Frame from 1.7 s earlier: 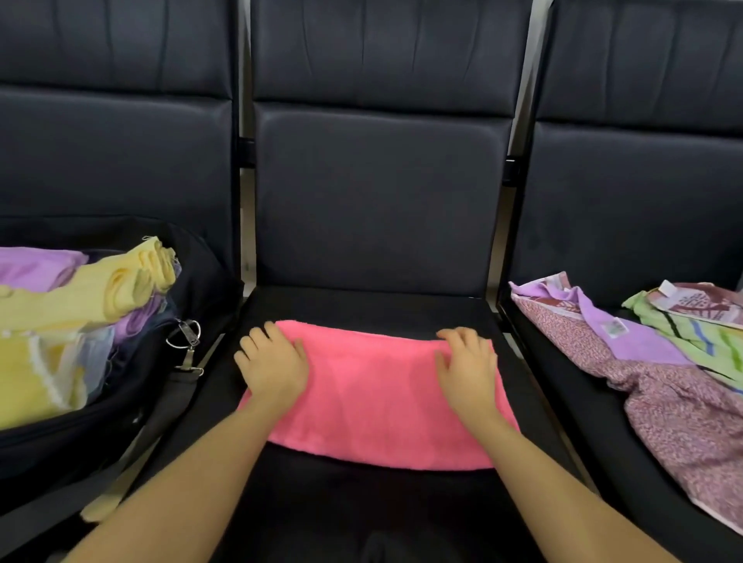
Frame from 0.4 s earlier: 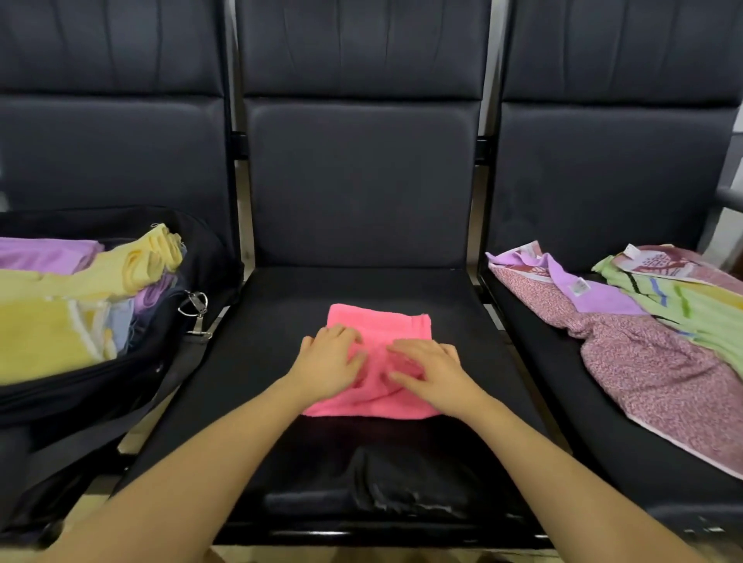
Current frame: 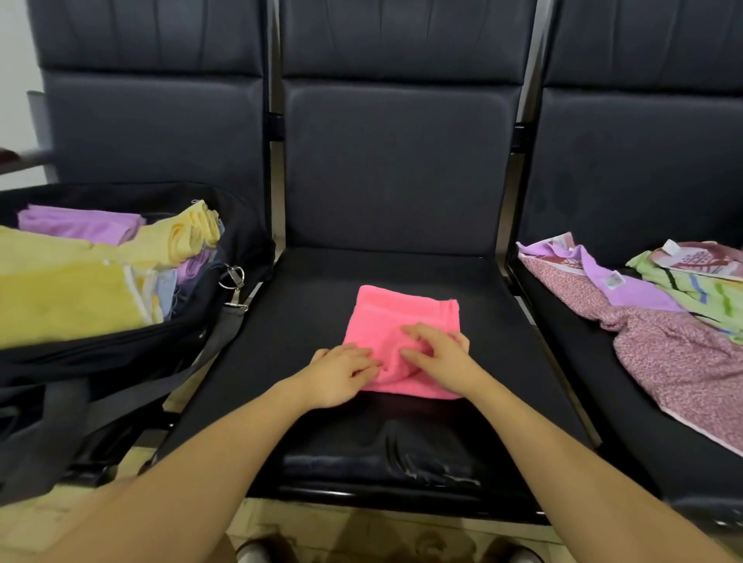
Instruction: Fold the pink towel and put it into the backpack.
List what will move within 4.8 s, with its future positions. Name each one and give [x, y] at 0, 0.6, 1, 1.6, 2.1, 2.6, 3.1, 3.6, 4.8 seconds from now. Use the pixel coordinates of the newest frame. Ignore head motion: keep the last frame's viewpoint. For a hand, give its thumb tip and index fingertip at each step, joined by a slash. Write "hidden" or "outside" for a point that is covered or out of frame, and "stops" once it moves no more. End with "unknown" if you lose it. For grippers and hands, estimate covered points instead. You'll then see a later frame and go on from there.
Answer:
bright pink towel: [402, 341] [405, 345] [402, 340] [414, 326] [410, 321] [395, 342] [283, 269] [64, 202] [87, 231]
left hand: [376, 367]/[385, 363] [394, 380]/[402, 370] [396, 385]/[372, 382] [380, 311]/[373, 309] [375, 297]/[352, 300] [368, 314]/[348, 314] [258, 235]/[239, 237] [59, 183]/[41, 195] [118, 210]/[126, 203]
right hand: [401, 348]/[400, 335] [435, 394]/[428, 371] [432, 365]/[439, 374] [449, 310]/[448, 321] [435, 304]/[464, 305] [422, 330]/[443, 326] [332, 245]/[354, 248] [131, 181]/[159, 184] [168, 232]/[162, 212]

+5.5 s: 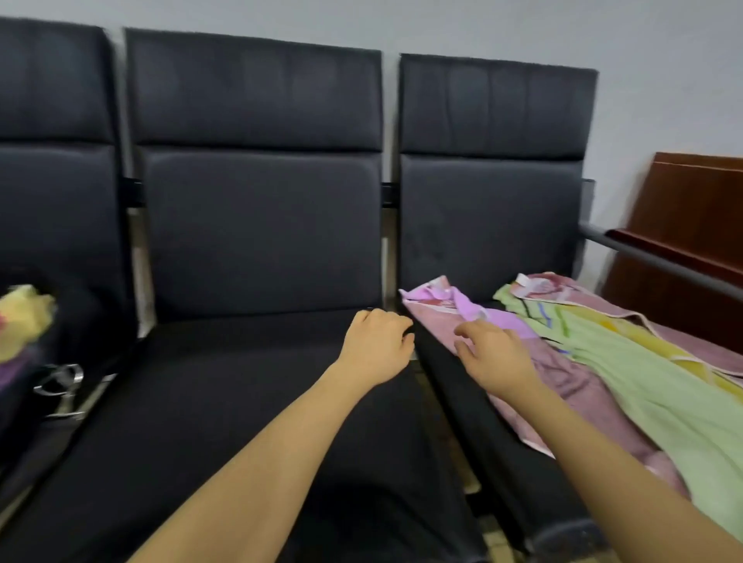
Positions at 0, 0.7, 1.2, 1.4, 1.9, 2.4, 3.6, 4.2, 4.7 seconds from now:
speckled dusty pink towel: [563, 383] [535, 398] [547, 379] [516, 365] [303, 449] [298, 428] [259, 405] [206, 374] [161, 408]
left hand: [410, 329]/[407, 327] [515, 371]/[505, 375] [497, 295]/[505, 312] [455, 253]/[464, 268] [253, 341]/[241, 359] [259, 433]/[259, 405] [219, 330]/[229, 323] [246, 258]/[237, 268] [203, 218]/[195, 244]
right hand: [458, 338]/[453, 330] [548, 376]/[549, 378] [558, 300]/[555, 310] [519, 272]/[515, 279] [299, 356]/[290, 352] [342, 422]/[348, 397] [317, 325]/[309, 331] [266, 198]/[259, 208] [226, 293]/[247, 299]

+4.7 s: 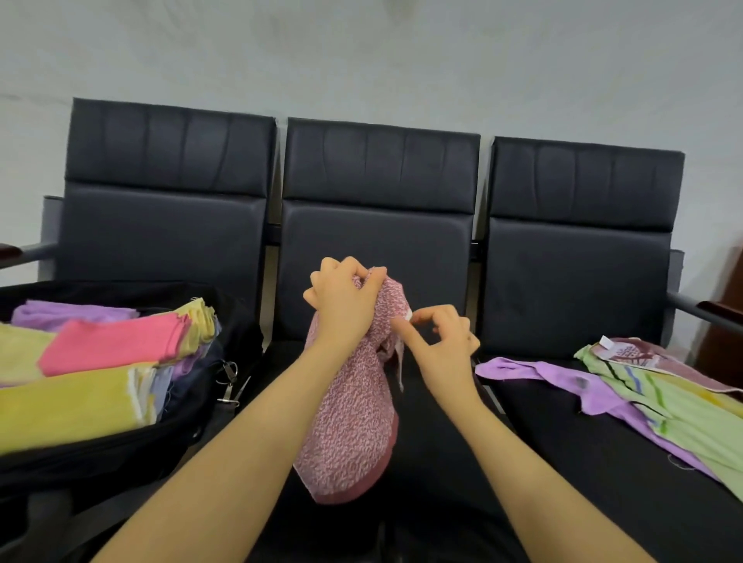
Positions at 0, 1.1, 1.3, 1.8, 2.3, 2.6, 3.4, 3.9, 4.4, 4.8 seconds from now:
speckled dusty pink towel: [354, 395] [359, 403] [351, 405] [341, 406] [342, 414] [345, 415] [379, 372] [379, 369] [384, 350] [386, 370]
left hand: [379, 263]/[369, 281] [293, 287]/[298, 287] [352, 271]/[358, 272] [365, 278]/[370, 277] [359, 303]/[356, 308] [326, 288]/[324, 298] [273, 245]/[278, 257] [263, 250]/[258, 237] [259, 220]/[255, 198] [268, 236]/[269, 246]
right hand: [393, 319]/[407, 325] [466, 282]/[470, 274] [379, 317]/[391, 305] [362, 317]/[366, 317] [385, 318]/[383, 322] [421, 331]/[409, 292] [496, 261]/[504, 229] [533, 237]/[534, 231] [549, 212]/[545, 199] [539, 240]/[532, 251]

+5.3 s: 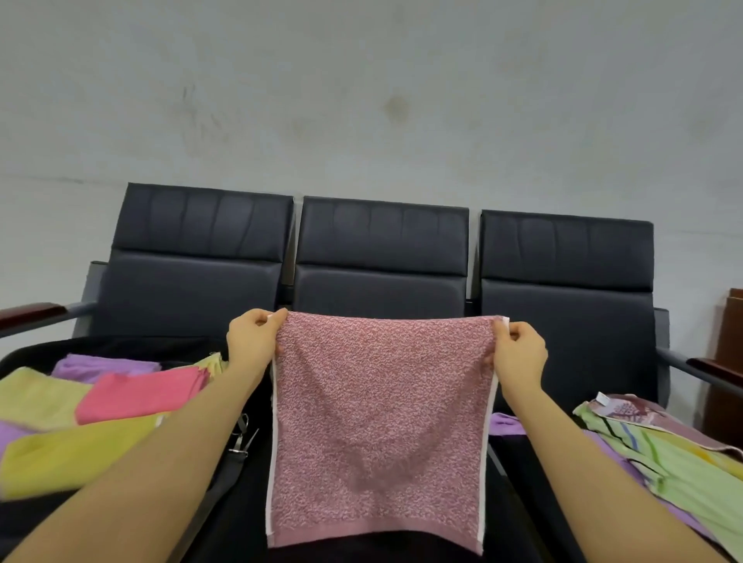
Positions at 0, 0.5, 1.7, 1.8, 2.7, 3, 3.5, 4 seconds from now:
speckled dusty pink towel: [381, 424] [385, 362] [378, 497] [378, 503] [369, 500] [412, 492] [399, 499] [398, 497]
left hand: [283, 309]/[283, 322] [303, 284]/[306, 291] [309, 417]/[297, 422] [308, 432]/[283, 423] [347, 418]/[340, 402] [438, 432]/[434, 430] [386, 525]/[389, 498] [387, 540]/[383, 530]
right hand: [501, 321]/[494, 336] [484, 300]/[477, 306] [463, 443]/[469, 440] [444, 450]/[452, 434] [367, 489]/[367, 471] [455, 468]/[445, 475] [420, 528]/[408, 509] [416, 541]/[411, 515]

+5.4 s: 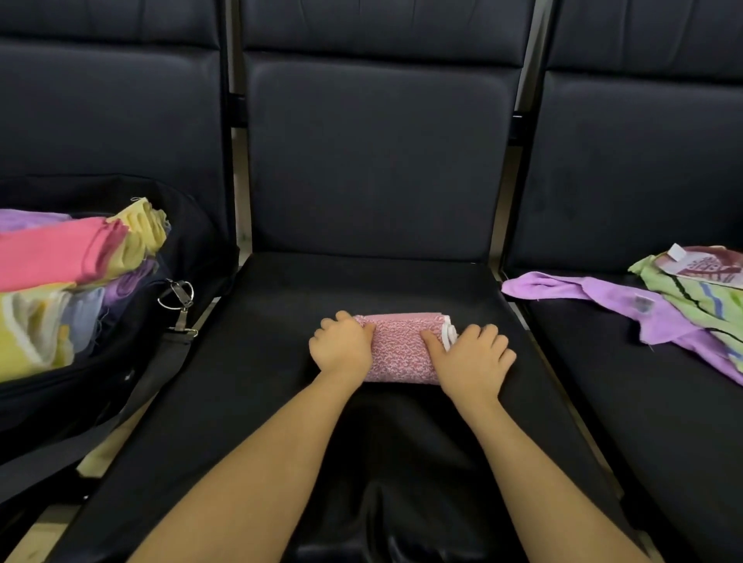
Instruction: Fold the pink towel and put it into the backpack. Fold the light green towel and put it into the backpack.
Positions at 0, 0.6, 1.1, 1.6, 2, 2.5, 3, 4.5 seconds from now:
speckled dusty pink towel: [401, 347] [342, 312] [90, 185] [83, 185] [96, 207] [103, 202] [75, 208] [75, 208]
left hand: [368, 323]/[337, 323] [298, 280]/[270, 281] [28, 144]/[3, 153] [31, 159]/[14, 162] [73, 177]/[74, 165] [97, 188]/[103, 164] [328, 229]/[338, 202] [691, 362]/[695, 344]
right hand: [423, 341]/[467, 350] [381, 292]/[405, 307] [132, 150]/[171, 159] [111, 171]/[133, 167] [108, 198]/[97, 163] [126, 196]/[131, 173] [371, 237]/[376, 218] [731, 364]/[736, 337]

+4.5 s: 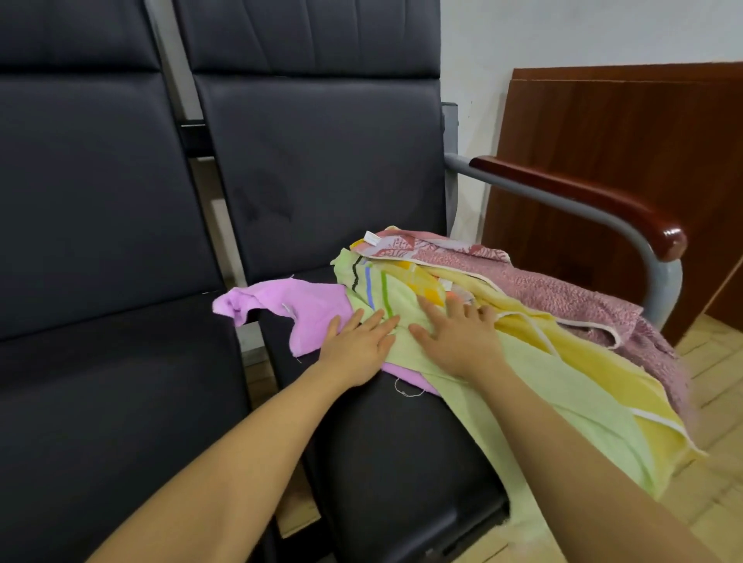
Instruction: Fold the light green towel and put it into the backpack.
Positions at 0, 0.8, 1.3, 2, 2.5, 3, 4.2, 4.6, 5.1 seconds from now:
light green striped towel: [534, 389] [444, 462] outside outside [3, 557] outside hidden outside outside
left hand: [389, 333]/[396, 313] [144, 364]/[154, 347] outside outside outside outside outside outside outside
right hand: [413, 324]/[419, 296] [279, 375]/[288, 392] outside [30, 496]/[38, 487] outside/[7, 491] outside outside outside outside

